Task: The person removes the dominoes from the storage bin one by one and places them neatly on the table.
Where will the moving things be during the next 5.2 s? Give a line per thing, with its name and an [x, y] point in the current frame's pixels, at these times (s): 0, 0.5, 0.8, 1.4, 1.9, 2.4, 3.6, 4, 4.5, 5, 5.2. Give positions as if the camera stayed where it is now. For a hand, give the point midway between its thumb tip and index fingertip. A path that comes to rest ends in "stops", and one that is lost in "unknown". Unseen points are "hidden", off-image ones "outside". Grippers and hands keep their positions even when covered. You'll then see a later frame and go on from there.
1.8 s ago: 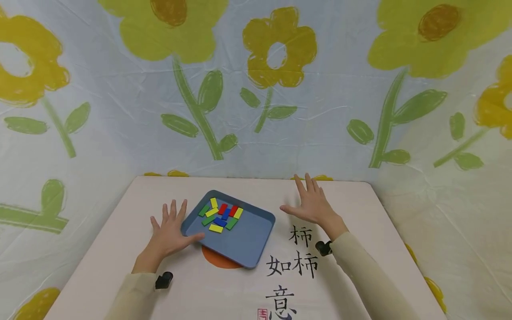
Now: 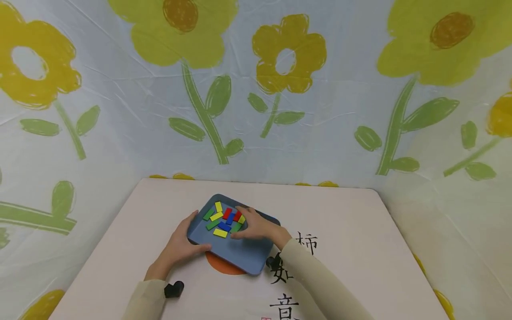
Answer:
yellow domino: [242, 220] [239, 223] [235, 226] [234, 226] [235, 225] [236, 225] [271, 206] [284, 212] [292, 218] stops
right hand: [233, 222] [230, 226] [229, 230] [234, 229] [236, 227] [234, 228] [270, 207] [285, 213] [293, 221] stops

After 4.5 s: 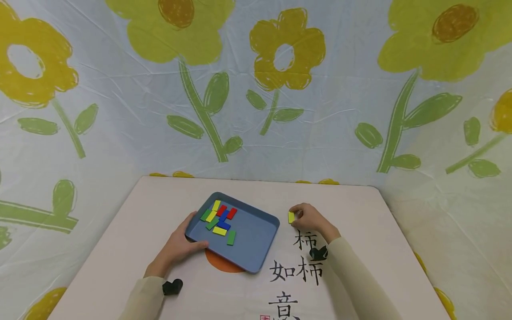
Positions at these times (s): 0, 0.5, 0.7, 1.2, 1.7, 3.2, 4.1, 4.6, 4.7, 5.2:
right hand: [292, 219] [292, 220] [291, 217] [287, 202] [261, 201] [232, 237] [231, 235] [235, 231] stops

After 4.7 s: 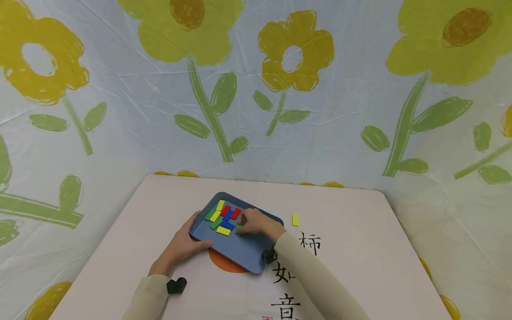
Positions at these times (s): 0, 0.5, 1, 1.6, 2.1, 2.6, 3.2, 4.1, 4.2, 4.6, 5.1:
green domino: [238, 228] [239, 228] [239, 229] [249, 217] [281, 211] [300, 216] [302, 220] stops
right hand: [238, 230] [237, 227] [238, 232] [248, 219] [280, 213] [299, 218] [301, 222] [301, 221] [301, 221] [298, 211] [269, 203]

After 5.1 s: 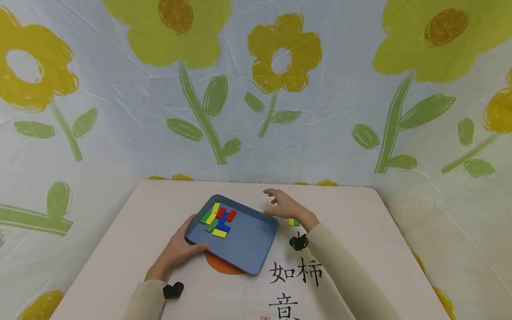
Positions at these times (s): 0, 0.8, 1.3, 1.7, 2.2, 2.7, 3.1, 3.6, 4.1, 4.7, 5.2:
red domino: [231, 215] [231, 215] [235, 225] [237, 225] [237, 225] [237, 225] [237, 226] [238, 226] [245, 221] [270, 212] [296, 211]
right hand: [263, 203] [227, 223] [232, 229] [236, 223] [235, 224] [235, 226] [236, 228] [238, 227] [245, 223] [271, 214] [297, 212]

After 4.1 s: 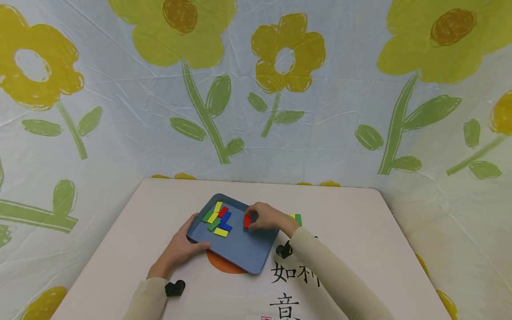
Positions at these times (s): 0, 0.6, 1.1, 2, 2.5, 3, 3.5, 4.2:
red domino: [247, 221] [273, 212] [298, 212] [308, 221] stops
right hand: [247, 223] [273, 214] [299, 213] [310, 222] [308, 223] [307, 222] [303, 218] [278, 204]

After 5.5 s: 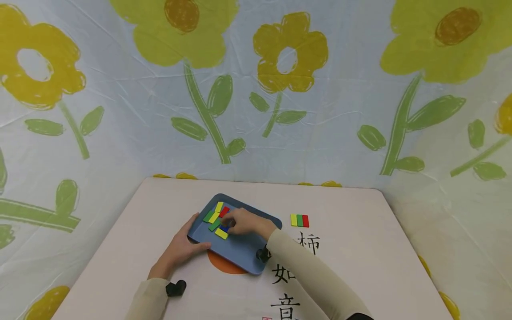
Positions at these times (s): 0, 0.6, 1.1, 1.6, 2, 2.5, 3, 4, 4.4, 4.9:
blue domino: [226, 228] [230, 231] [230, 230] [231, 230] [230, 230] [235, 217] [258, 203] [302, 211] [311, 219] [312, 220]
right hand: [224, 230] [228, 229] [227, 230] [227, 235] [227, 235] [233, 220] [256, 205] [302, 212] [310, 221] [313, 222]

